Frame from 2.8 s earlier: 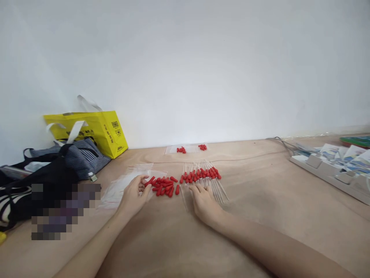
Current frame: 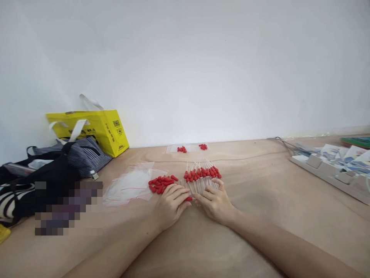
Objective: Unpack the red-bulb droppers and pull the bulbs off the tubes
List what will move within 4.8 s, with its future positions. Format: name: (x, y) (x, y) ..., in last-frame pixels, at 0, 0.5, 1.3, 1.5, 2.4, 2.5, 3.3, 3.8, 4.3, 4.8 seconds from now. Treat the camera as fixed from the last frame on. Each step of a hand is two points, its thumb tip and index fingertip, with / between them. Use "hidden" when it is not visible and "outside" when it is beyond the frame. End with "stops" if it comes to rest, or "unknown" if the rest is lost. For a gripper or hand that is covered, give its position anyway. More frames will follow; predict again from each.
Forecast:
red rubber bulb: (188, 199) (189, 203) (187, 203) (178, 193) (153, 174) hidden hidden hidden hidden hidden
clear dropper tube: (198, 200) (199, 203) (197, 204) (206, 191) (187, 190) (188, 193) hidden hidden hidden hidden
red rubber bulb: hidden hidden hidden (186, 176) (186, 176) (186, 176) (187, 178) (173, 166) (188, 199) (189, 201)
clear dropper tube: hidden hidden hidden hidden hidden hidden hidden (176, 156) (199, 200) (199, 201)
left hand: (189, 201)/(191, 198) (186, 201)/(189, 207) (181, 200)/(185, 206) (174, 194)/(179, 193) (155, 170)/(154, 174) (154, 169)/(154, 174) (187, 172)/(184, 175) (172, 168)/(172, 172) (183, 200)/(184, 203) (189, 201)/(190, 201)
right hand: (199, 198)/(194, 196) (199, 202)/(199, 203) (205, 201)/(204, 202) (212, 194)/(206, 193) (188, 197)/(187, 197) (189, 195)/(188, 196) (210, 198)/(209, 200) (185, 204)/(192, 205) (200, 199)/(195, 194) (201, 199)/(194, 198)

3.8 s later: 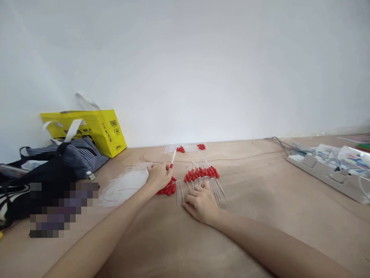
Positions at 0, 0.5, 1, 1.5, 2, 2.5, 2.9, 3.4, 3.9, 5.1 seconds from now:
red rubber bulb: (171, 166) (186, 199) (187, 202) (178, 198) (161, 177) (163, 177) hidden hidden hidden hidden
clear dropper tube: (174, 156) (197, 200) (198, 202) (201, 200) (190, 187) (183, 193) hidden hidden hidden hidden
red rubber bulb: hidden hidden hidden hidden hidden (186, 179) (186, 179) (184, 179) (177, 177) (186, 202)
clear dropper tube: hidden hidden hidden hidden hidden hidden hidden (183, 170) (184, 168) (195, 202)
left hand: (170, 169)/(170, 172) (181, 200)/(182, 203) (187, 202)/(189, 201) (177, 199)/(183, 201) (163, 179)/(164, 172) (164, 172)/(160, 174) (182, 172)/(181, 176) (185, 173)/(180, 180) (176, 180)/(174, 184) (185, 202)/(185, 204)
right hand: (183, 204)/(190, 206) (199, 200)/(193, 194) (199, 200)/(192, 199) (204, 200)/(200, 200) (198, 195)/(187, 189) (185, 196)/(184, 198) (201, 193)/(202, 196) (207, 191)/(207, 195) (206, 188)/(203, 187) (196, 200)/(193, 201)

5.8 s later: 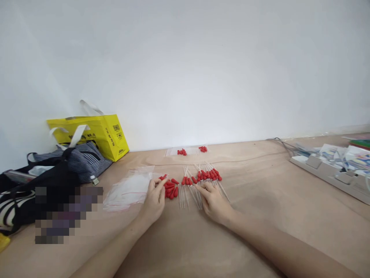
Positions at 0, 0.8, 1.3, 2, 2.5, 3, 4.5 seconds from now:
clear dropper tube: (197, 187) (185, 196) hidden hidden hidden hidden hidden
red rubber bulb: (184, 181) (184, 181) (186, 182) (178, 176) (184, 201) (185, 204) (152, 182)
clear dropper tube: (186, 171) (186, 171) (185, 172) (184, 168) (196, 199) (196, 204) (188, 195)
left hand: (164, 187)/(170, 179) (169, 172)/(168, 173) (188, 178)/(180, 182) (178, 177)/(177, 182) (185, 200)/(185, 200) (184, 202)/(188, 202) (154, 183)/(150, 183)
right hand: (204, 196)/(194, 188) (187, 200)/(186, 201) (206, 194)/(202, 194) (204, 193)/(199, 189) (196, 199)/(188, 196) (197, 201)/(193, 201) (195, 202)/(188, 197)

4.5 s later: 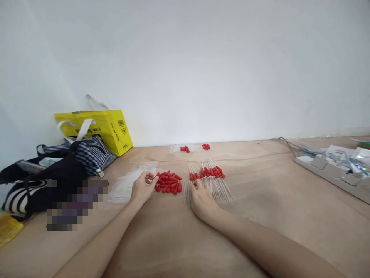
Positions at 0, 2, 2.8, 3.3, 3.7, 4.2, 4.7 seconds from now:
red rubber bulb: (191, 176) (193, 177) (190, 195) (192, 200) (193, 202) (193, 203) (185, 197)
clear dropper tube: hidden hidden (201, 195) (201, 200) (202, 202) (202, 203) (206, 197)
left hand: (157, 178)/(153, 178) (198, 172)/(194, 174) (190, 197)/(191, 193) (186, 199)/(190, 203) (185, 202)/(191, 205) (186, 201)/(192, 205) (182, 198)/(187, 202)
right hand: (198, 197)/(191, 193) (222, 182)/(221, 180) (200, 195)/(194, 194) (202, 199)/(199, 202) (201, 201)/(200, 203) (202, 202)/(201, 204) (208, 196)/(206, 199)

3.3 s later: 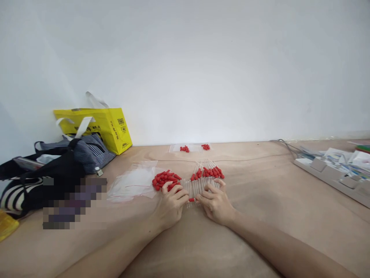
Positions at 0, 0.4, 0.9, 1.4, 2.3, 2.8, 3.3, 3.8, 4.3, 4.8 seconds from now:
red rubber bulb: (191, 200) (192, 202) (192, 203) (185, 196) (153, 173) (151, 182) hidden hidden hidden hidden
clear dropper tube: (201, 200) (201, 202) (201, 203) (206, 197) (191, 188) (190, 191) hidden hidden hidden hidden
red rubber bulb: hidden hidden hidden hidden hidden hidden hidden (205, 169) (204, 165) (188, 192)
clear dropper tube: hidden hidden hidden hidden hidden hidden hidden hidden (213, 167) (201, 193)
left hand: (185, 199)/(189, 203) (185, 202)/(190, 205) (186, 201)/(191, 204) (182, 198)/(186, 201) (153, 175)/(150, 173) (150, 176)/(148, 179) (181, 178)/(180, 180) (203, 171)/(209, 168) (203, 167)/(206, 167) (191, 195)/(192, 191)
right hand: (201, 199)/(199, 202) (200, 201)/(199, 203) (202, 202)/(200, 204) (208, 196)/(205, 199) (196, 192)/(191, 194) (191, 192)/(191, 195) (219, 187)/(217, 190) (219, 184)/(218, 188) (218, 184)/(215, 182) (204, 194)/(198, 192)

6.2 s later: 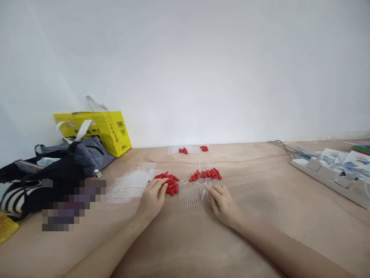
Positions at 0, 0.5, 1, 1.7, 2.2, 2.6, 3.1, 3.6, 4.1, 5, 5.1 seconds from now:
red rubber bulb: (165, 180) (154, 184) (155, 183) hidden hidden hidden hidden hidden hidden hidden hidden
clear dropper tube: (203, 185) (188, 192) (184, 191) hidden hidden hidden hidden hidden hidden hidden hidden
red rubber bulb: hidden hidden hidden (197, 176) (191, 178) (187, 203) (188, 204) (172, 195) (153, 178) (154, 183) (158, 184)
clear dropper tube: hidden hidden hidden hidden (198, 169) (198, 203) (197, 204) (210, 197) (200, 186) (190, 190) (193, 192)
left hand: (167, 185)/(170, 181) (157, 185)/(151, 187) (155, 182)/(153, 185) (200, 173)/(194, 175) (189, 179)/(185, 182) (185, 203)/(184, 203) (188, 204)/(189, 206) (175, 198)/(178, 201) (154, 179)/(156, 173) (158, 182)/(158, 182) (164, 183)/(164, 184)
right hand: (211, 196)/(203, 188) (190, 190)/(189, 191) (183, 195)/(185, 195) (220, 181)/(220, 185) (215, 184)/(213, 179) (198, 201)/(195, 199) (199, 203)/(197, 205) (210, 198)/(208, 200) (208, 195)/(196, 188) (193, 192)/(188, 189) (201, 189)/(195, 187)

